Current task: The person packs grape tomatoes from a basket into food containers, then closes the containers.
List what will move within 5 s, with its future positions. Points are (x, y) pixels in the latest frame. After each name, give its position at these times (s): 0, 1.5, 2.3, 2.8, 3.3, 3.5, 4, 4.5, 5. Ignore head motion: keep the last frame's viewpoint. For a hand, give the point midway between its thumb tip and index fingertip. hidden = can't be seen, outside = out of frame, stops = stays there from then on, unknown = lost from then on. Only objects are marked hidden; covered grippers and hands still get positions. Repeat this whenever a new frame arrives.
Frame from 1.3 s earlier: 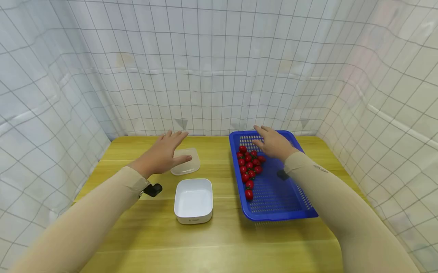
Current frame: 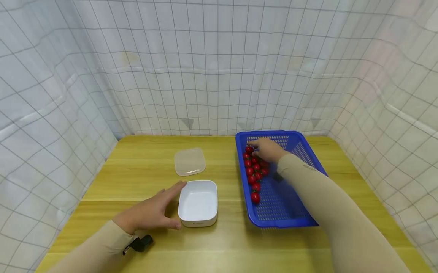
red grape tomato: (249, 150) (250, 147) (226, 150) (203, 172) (199, 178) (197, 191) (198, 215) stops
right hand: (242, 149) (242, 149) (218, 153) (196, 176) (192, 180) (188, 179) (236, 138) (261, 155) (262, 161)

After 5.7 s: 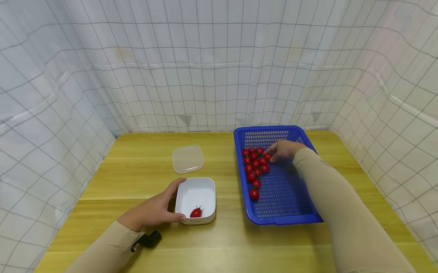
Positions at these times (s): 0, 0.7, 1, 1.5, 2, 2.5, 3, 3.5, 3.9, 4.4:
red grape tomato: (268, 157) (267, 157) (268, 156) (267, 141) (234, 146) (209, 160) (203, 165) (201, 167) (200, 169) (198, 173)
right hand: (260, 158) (260, 158) (261, 157) (259, 144) (226, 148) (201, 162) (195, 169) (193, 170) (192, 171) (190, 174)

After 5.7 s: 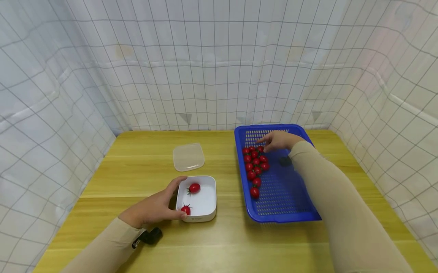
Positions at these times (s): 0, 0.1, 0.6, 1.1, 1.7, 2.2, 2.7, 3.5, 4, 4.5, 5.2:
red grape tomato: (261, 149) (261, 149) (261, 150) (261, 150) (260, 138) (237, 140) (205, 166) (194, 184) (202, 189) stops
right hand: (253, 148) (254, 148) (253, 151) (254, 151) (251, 140) (228, 142) (198, 170) (186, 187) (190, 177) (236, 139) (259, 156)

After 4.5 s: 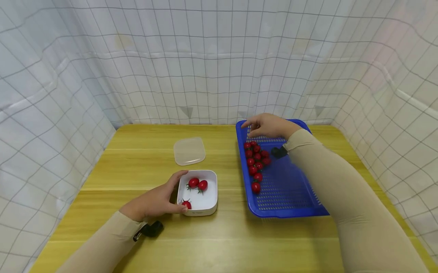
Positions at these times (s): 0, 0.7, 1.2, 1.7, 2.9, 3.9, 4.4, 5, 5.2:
red grape tomato: (265, 154) (265, 154) (264, 153) (261, 152) (263, 149) (236, 144) (213, 159) (201, 170) (208, 187)
right hand: (237, 134) (261, 151) (257, 154) (254, 154) (257, 151) (229, 146) (208, 162) (197, 173) (197, 170)

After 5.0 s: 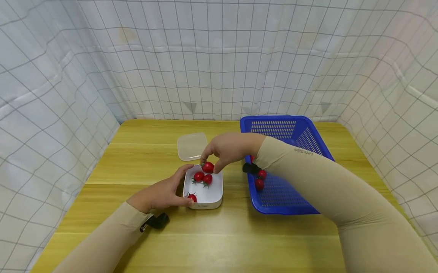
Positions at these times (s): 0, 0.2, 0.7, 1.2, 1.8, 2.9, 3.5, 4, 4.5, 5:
red grape tomato: (208, 168) (215, 185) stops
right hand: (202, 170) (201, 167) (245, 144) (265, 155) (265, 162) (264, 162) (264, 161) (265, 159) stops

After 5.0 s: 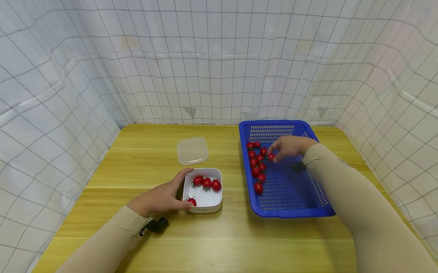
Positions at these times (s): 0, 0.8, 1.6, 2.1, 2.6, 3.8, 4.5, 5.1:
red grape tomato: (271, 157) (267, 147) (252, 145) (239, 148) (233, 152) (221, 159) (209, 166) (203, 202)
right hand: (264, 160) (259, 150) (244, 148) (232, 151) (225, 154) (214, 163) (202, 170) (202, 158)

